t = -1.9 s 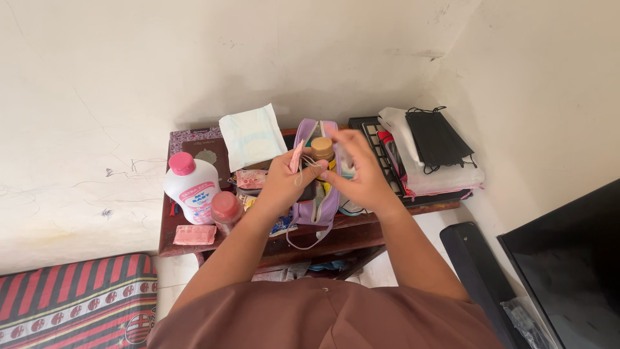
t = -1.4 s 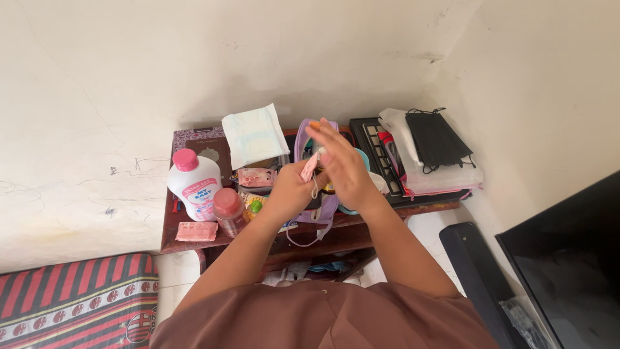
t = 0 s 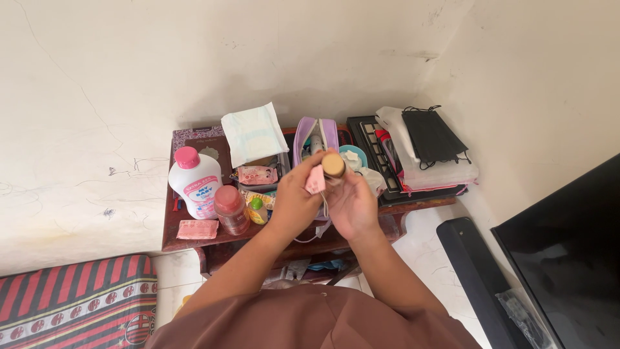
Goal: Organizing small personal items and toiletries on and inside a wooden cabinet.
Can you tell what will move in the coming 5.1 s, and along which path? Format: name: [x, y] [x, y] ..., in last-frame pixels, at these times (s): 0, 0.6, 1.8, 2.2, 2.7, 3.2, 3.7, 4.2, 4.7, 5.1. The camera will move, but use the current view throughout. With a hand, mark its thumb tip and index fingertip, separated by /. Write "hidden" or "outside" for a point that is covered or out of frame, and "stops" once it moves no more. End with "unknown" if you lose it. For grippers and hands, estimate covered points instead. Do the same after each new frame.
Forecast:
small brown bottle with gold cap and yellow label: [333, 170] [333, 172] [333, 191] [331, 186] [326, 179] [318, 172] [322, 169] [326, 172] [313, 165] [326, 174]
folded pink banknote: [315, 179] [305, 183] [309, 188] [309, 190] [298, 185] [292, 183] [300, 181] [310, 186] [284, 167] [293, 173]
small black oval case: hidden [321, 212] [318, 222] [319, 223] [318, 213] [317, 208] [314, 205] [310, 202] [307, 199] [316, 209]
thin white wet wipe: hidden hidden hidden [337, 175] [342, 179] [346, 183] [336, 186] [340, 195] [346, 186] [341, 170]
left hand: [333, 181]/[327, 153] [327, 178]/[333, 166] [338, 197]/[338, 182] [337, 205]/[338, 196] [330, 191]/[330, 172] [324, 183]/[322, 172] [329, 181]/[317, 157] [332, 185]/[322, 157] [315, 168]/[311, 162] [321, 176]/[326, 168]
right hand: [350, 172]/[331, 154] [330, 184]/[339, 150] [328, 216]/[331, 161] [334, 204]/[326, 158] [348, 197]/[348, 158] [342, 186]/[343, 165] [354, 186]/[335, 165] [349, 189]/[332, 180] [344, 187]/[345, 165] [322, 191]/[349, 149]

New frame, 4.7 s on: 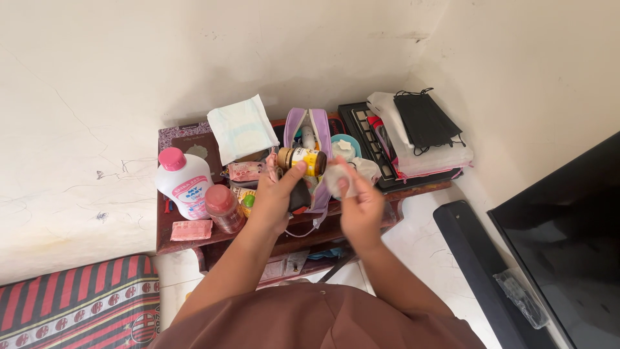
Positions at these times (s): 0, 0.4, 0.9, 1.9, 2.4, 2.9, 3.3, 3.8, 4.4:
small brown bottle with gold cap and yellow label: [302, 161] [316, 170] [310, 154] hidden hidden hidden hidden [314, 178] [314, 178]
folded pink banknote: [272, 165] [282, 170] [288, 155] [273, 132] [277, 149] [283, 163] [270, 172] [284, 164] [286, 172]
small black oval case: [298, 197] [307, 206] [305, 189] [300, 157] [307, 162] [313, 168] [304, 161] [309, 160] [312, 161]
thin white wet wipe: [338, 180] [330, 166] [349, 157] [306, 164] [309, 180] hidden hidden hidden hidden
left hand: [304, 165]/[301, 158] [310, 172]/[316, 163] [312, 161]/[292, 140] [291, 133]/[301, 126] [290, 143]/[302, 133] [304, 158]/[311, 145] [286, 158]/[289, 147] [299, 153]/[278, 126] [293, 164]/[294, 140]
right hand: [336, 182]/[336, 159] [313, 189]/[337, 143] [344, 155]/[340, 140] [295, 180]/[308, 138] [313, 178]/[296, 163] [309, 184]/[306, 154] [300, 174]/[318, 140] [339, 166]/[329, 144] [307, 172]/[320, 143]

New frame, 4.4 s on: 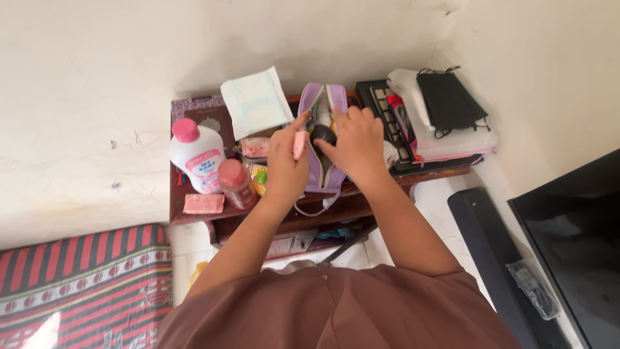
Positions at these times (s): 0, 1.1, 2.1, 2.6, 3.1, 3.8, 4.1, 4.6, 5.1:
folded pink banknote: [299, 144] [267, 232] [263, 206] [266, 207] [260, 208] [259, 210] [269, 209] [265, 210] [270, 211]
thin white wet wipe: hidden hidden [294, 197] [296, 189] [299, 181] [287, 191] [285, 182] [290, 186] [296, 190]
lilac fabric hair band: hidden hidden [260, 190] [263, 195] [279, 213] [269, 265] stops
tape roll in clear plastic wrap: hidden hidden [267, 175] [267, 175] [267, 175] [267, 175] [280, 180] [287, 175] [282, 205]
left hand: [307, 137]/[308, 112] [272, 229]/[272, 226] [264, 206]/[257, 207] [258, 211]/[259, 206] [254, 214]/[256, 207] [256, 214]/[257, 208] [261, 213]/[265, 207] [265, 212]/[264, 206] [281, 210]/[278, 202]
right hand: [320, 146]/[335, 116] [316, 232]/[308, 231] [289, 201]/[288, 194] [277, 188]/[273, 180] [290, 180]/[292, 178] [279, 199]/[278, 192] [281, 190]/[282, 178] [291, 176]/[293, 174] [298, 192]/[290, 184]

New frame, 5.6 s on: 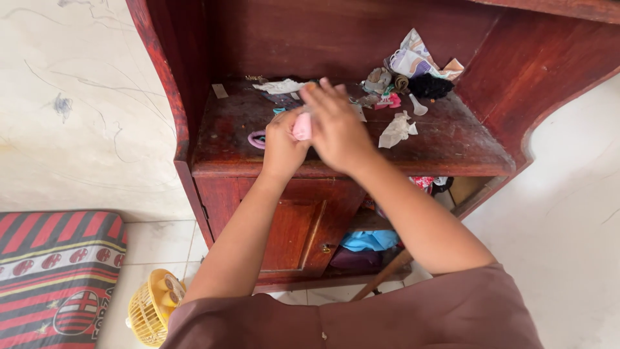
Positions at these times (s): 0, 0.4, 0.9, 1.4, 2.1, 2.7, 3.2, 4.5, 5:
folded pink banknote: [302, 126] [296, 123] [287, 117] [276, 112] [281, 120] [283, 119] [285, 120] [265, 114] [287, 122]
thin white wet wipe: hidden hidden hidden [322, 104] [313, 107] [339, 94] [307, 108] [294, 124] hidden
tape roll in clear plastic wrap: [312, 113] [313, 114] [314, 115] [308, 109] [308, 117] [309, 115] [304, 121] [288, 122] [309, 124]
left hand: [314, 127]/[309, 111] [310, 121]/[308, 114] [313, 115]/[311, 105] [300, 111]/[301, 97] [305, 118]/[302, 101] [306, 116]/[302, 107] [306, 120]/[302, 108] [277, 106]/[288, 110] [311, 123]/[309, 104]
right hand: [307, 120]/[305, 90] [300, 129]/[298, 87] [324, 101]/[315, 83] [302, 118]/[305, 85] [304, 120]/[306, 80] [351, 87]/[330, 77] [309, 112]/[313, 79] [303, 123]/[289, 99] [322, 109]/[307, 91]

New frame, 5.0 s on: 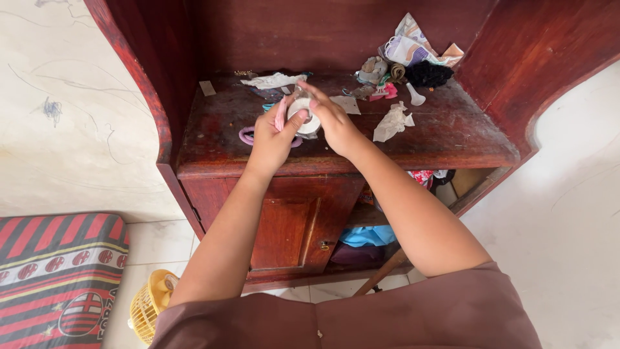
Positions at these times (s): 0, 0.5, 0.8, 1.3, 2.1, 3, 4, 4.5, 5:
folded pink banknote: [281, 113] [296, 121] [298, 128] [288, 120] [290, 116] [292, 116] [319, 108] [369, 108] [386, 116]
tape roll in clear plastic wrap: [304, 115] [306, 117] [307, 117] [309, 119] [309, 113] [316, 107] [336, 93] [383, 102] [399, 115]
crumpled white tissue: [393, 122] [393, 122] [393, 122] [393, 122] [393, 122] [393, 122] [393, 122] [415, 108] [484, 111]
left hand: [306, 114]/[303, 94] [313, 123]/[301, 95] [317, 133]/[302, 93] [312, 120]/[293, 104] [310, 110]/[291, 98] [318, 119]/[303, 108] [329, 106]/[311, 97] [375, 111]/[362, 104] [393, 122]/[380, 113]
right hand: [316, 98]/[301, 81] [315, 115]/[291, 79] [311, 112]/[291, 78] [326, 93]/[310, 70] [315, 120]/[312, 112] [319, 122]/[307, 119] [430, 65]/[425, 69] [392, 121]/[400, 101] [470, 125]/[474, 112]

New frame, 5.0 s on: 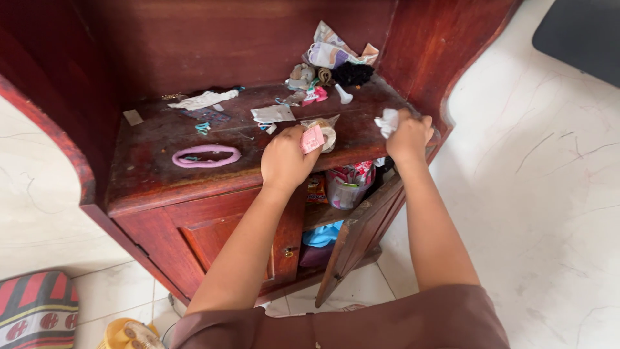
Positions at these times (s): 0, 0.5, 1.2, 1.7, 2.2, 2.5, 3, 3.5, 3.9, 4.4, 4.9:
folded pink banknote: [312, 139] [325, 134] [333, 136] stops
thin white wet wipe: hidden hidden hidden hidden hidden hidden hidden hidden hidden [368, 112] [345, 116]
tape roll in clear plastic wrap: [324, 136] [333, 134] [343, 135] stops
crumpled white tissue: [387, 122] [389, 110] [371, 101] [383, 76] [346, 79] [372, 77] [334, 87] [402, 95] [410, 90] [384, 128] [356, 137]
small white plastic scoop: [344, 94] [344, 94] [379, 84] [401, 61] [419, 75] stops
fluffy black scrunchie: [353, 74] [353, 74] [353, 74] [353, 74] [367, 71] [390, 70] [384, 77] stops
pastel patterned face mask: [334, 48] [334, 48] [334, 48] [334, 48] [358, 42] [360, 49] stops
olive brown hair ties: [325, 76] [325, 76] [325, 76] [325, 76] [336, 70] [352, 73] [344, 77] [354, 75] stops
left hand: [319, 143]/[306, 137] [331, 138]/[315, 135] [339, 138]/[323, 134] stops
right hand: [396, 133]/[396, 121] [378, 127]/[385, 117] [362, 116]/[369, 105] [371, 85]/[382, 77] [328, 91]/[336, 85] [360, 92]/[367, 81] [316, 96]/[327, 89] [384, 118]/[398, 106] [401, 108]/[415, 99] [359, 131]/[355, 119] [350, 141]/[336, 118]

